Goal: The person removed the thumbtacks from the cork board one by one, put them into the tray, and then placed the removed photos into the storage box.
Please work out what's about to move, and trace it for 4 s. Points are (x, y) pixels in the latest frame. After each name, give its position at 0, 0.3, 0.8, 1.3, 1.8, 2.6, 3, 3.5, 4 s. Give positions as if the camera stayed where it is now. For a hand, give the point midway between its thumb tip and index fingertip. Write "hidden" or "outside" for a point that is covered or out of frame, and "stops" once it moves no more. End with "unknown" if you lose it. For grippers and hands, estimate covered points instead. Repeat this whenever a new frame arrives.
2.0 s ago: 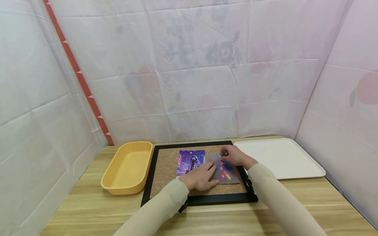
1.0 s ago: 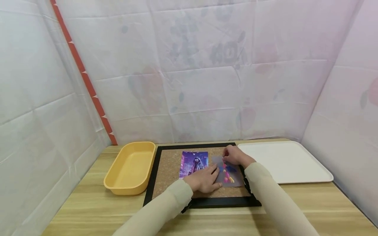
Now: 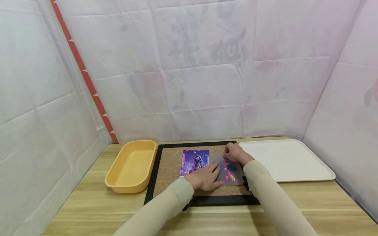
small metal thumbtack: (224, 156) (225, 156) (225, 156) (224, 156) (225, 156) (225, 155) (226, 155) (227, 154) (233, 154)

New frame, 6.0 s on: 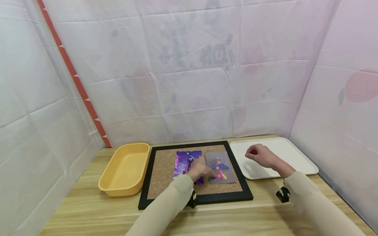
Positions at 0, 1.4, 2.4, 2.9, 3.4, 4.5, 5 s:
gray photo with colorful figure: (220, 168) (221, 167) (215, 163) (206, 160) (192, 158) (162, 152) (151, 155)
small metal thumbtack: (246, 155) (253, 159) (254, 159) (254, 159) (255, 159) stops
left hand: (217, 170) (217, 170) (211, 165) (203, 165) (189, 164) (159, 159) (147, 161)
right hand: (251, 157) (259, 161) (260, 161) (260, 161) (261, 161) stops

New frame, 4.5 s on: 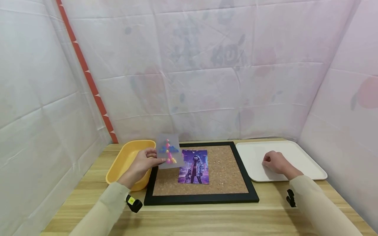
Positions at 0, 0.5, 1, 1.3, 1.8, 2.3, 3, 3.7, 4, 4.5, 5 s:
gray photo with colorful figure: (169, 151) (158, 152) (147, 155) (141, 157) (135, 159) (133, 161) (137, 165) (139, 169) stops
left hand: (165, 157) (154, 159) (141, 161) (134, 163) (126, 165) (125, 166) (129, 170) (138, 164) (152, 162) (175, 166) (187, 165)
right hand: (270, 165) (270, 165) (270, 166) (271, 165) (264, 164) (254, 163) (240, 159) (231, 158) (227, 156) (222, 155) (216, 154)

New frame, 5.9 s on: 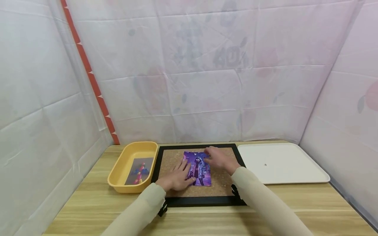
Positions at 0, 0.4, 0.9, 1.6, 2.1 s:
right hand: (207, 158) (203, 158) (200, 157) stops

